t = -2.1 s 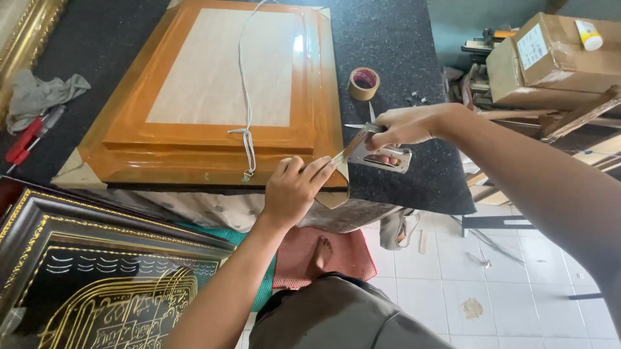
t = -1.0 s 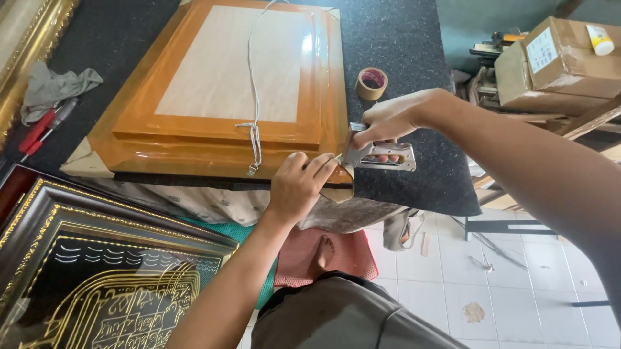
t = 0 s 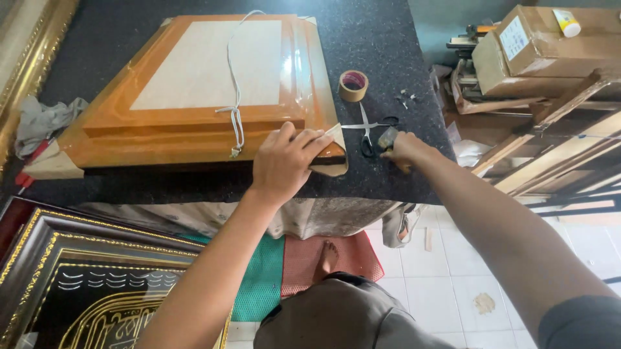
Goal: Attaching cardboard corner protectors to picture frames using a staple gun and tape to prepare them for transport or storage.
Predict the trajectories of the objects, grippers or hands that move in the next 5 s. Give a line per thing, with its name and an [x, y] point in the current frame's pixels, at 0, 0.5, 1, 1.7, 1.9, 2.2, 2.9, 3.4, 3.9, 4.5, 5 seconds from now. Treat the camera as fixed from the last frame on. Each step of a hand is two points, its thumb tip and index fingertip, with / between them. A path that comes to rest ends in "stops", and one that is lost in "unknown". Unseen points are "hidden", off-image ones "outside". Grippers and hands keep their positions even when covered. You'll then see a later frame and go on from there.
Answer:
metal staple gun: [390, 141] [425, 126] [425, 126] [425, 126] [425, 126] [425, 126] [425, 126] [425, 126] [397, 146] [376, 107] [356, 137]
black and gold picture frame with taped back: [209, 92] outside outside outside outside outside outside outside [209, 86] [202, 93] [197, 100]
folded cardboard corner protector: [334, 150] outside outside outside outside outside outside outside [335, 143] [331, 161] [327, 168]
left hand: [305, 162]/[327, 138] outside outside outside outside outside outside outside [319, 165]/[311, 143] [314, 176]/[310, 163] [311, 177]/[305, 163]
right hand: [379, 153]/[399, 141] outside outside outside outside outside outside outside [374, 164]/[398, 136] [380, 101]/[384, 111] [339, 141]/[368, 141]

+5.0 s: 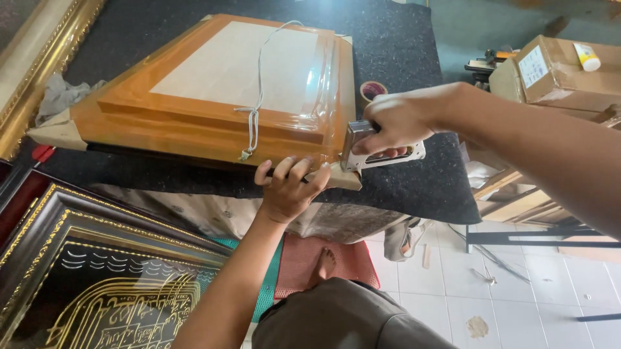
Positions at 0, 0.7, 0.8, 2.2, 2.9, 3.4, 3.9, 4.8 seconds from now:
metal staple gun: [380, 148] [361, 140] [360, 139] [428, 161] hidden hidden hidden hidden
black and gold picture frame with taped back: [225, 95] [220, 90] [219, 90] outside outside outside outside outside
folded cardboard corner protector: [344, 175] [342, 171] [341, 170] outside outside outside outside outside
left hand: [328, 182]/[324, 168] [333, 175]/[311, 164] [333, 172]/[310, 162] outside outside outside outside outside
right hand: [362, 150]/[391, 153] [335, 138]/[362, 125] [333, 143]/[362, 130] [400, 146]/[419, 159] outside outside outside outside

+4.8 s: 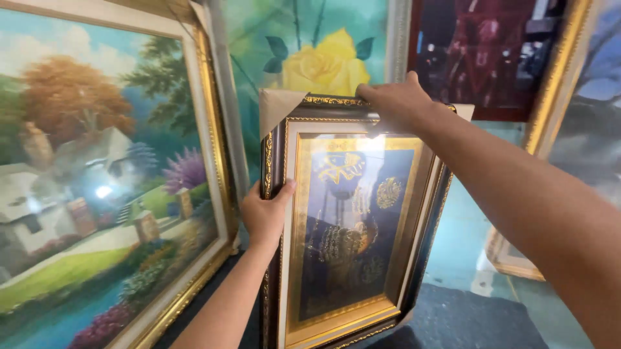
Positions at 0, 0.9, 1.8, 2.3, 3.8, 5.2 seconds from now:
black and gold picture frame with taped back: [349, 223] [212, 214] [200, 220] [197, 224] [204, 290] [204, 290]
left hand: [297, 183]/[283, 191] [143, 193]/[142, 207] [129, 188]/[128, 202] [136, 200]/[87, 205] outside outside
right hand: [373, 129]/[363, 103] [188, 131]/[182, 114] [223, 140]/[229, 132] [192, 150]/[188, 133] outside outside

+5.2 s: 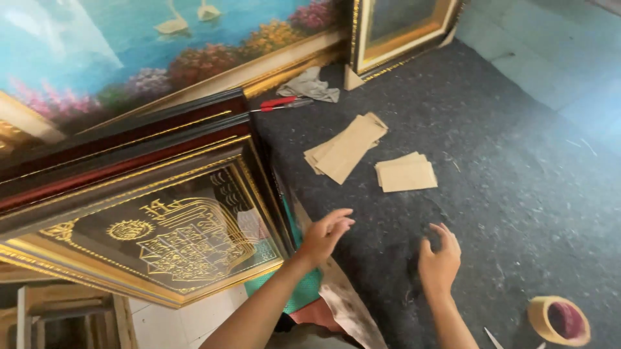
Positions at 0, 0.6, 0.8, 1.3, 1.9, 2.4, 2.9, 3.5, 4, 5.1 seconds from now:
brown framed gold calligraphy picture: [160, 233] [119, 244] [114, 247] [101, 258] [114, 291] [116, 263] [120, 245] [191, 273] [273, 317] [325, 330]
left hand: [346, 222]/[352, 212] [102, 195]/[78, 180] [95, 211]/[69, 188] [90, 218]/[56, 209] outside outside outside [51, 190]/[58, 182] [197, 175]/[198, 167] [298, 199]/[285, 185]
right hand: [427, 242]/[431, 227] [218, 165]/[209, 153] [201, 162]/[206, 145] [193, 173]/[202, 165] [231, 188]/[259, 164] [249, 170]/[263, 172] [248, 162]/[264, 168] [373, 253]/[377, 264] outside outside

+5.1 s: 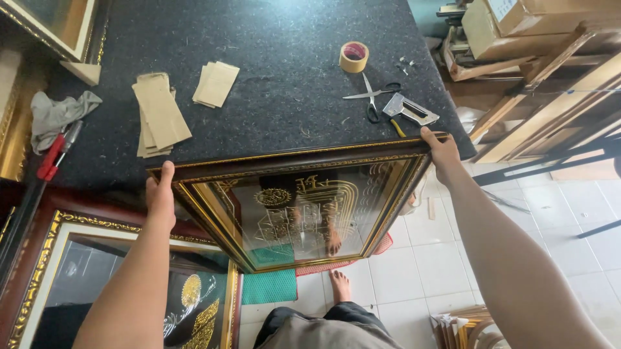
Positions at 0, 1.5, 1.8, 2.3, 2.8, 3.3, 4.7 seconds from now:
long cardboard strip: [162, 111] [162, 111] [158, 108] [243, 70] [289, 63] [124, 94] [248, 65]
left hand: [171, 160]/[153, 178] [204, 168]/[181, 148] [199, 177]/[177, 150] [224, 113]/[215, 105] [267, 98]/[262, 94] [129, 117]/[111, 116] [216, 111]/[213, 109]
right hand: [419, 127]/[428, 136] [188, 123]/[198, 126] [179, 129]/[184, 130] [242, 108]/[247, 113] [315, 118]/[310, 120] [237, 109]/[238, 110] [277, 68]/[301, 60]

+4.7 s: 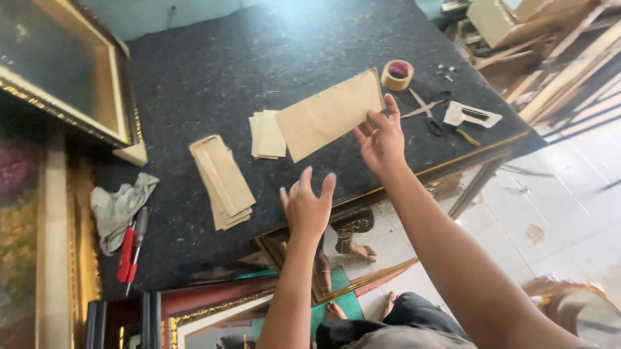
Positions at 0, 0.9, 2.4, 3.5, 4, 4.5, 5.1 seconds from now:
brown framed gold calligraphy picture: [369, 228] [369, 228] [377, 262] [374, 262] [380, 257] [385, 255] [379, 257]
long cardboard strip: [330, 114] [553, 147] [586, 178] [574, 169] [572, 164] [590, 168] [578, 172]
left hand: [332, 174]/[312, 168] [538, 138]/[529, 132] [582, 199]/[536, 183] [566, 189]/[538, 181] [573, 178]/[544, 169] [567, 182]/[540, 176] [586, 191]/[553, 178]
right hand: [370, 113]/[387, 99] [535, 167]/[534, 164] [566, 194]/[551, 180] [594, 162]/[560, 162] [552, 178]/[546, 157] [582, 183]/[592, 160] [555, 186]/[551, 179]

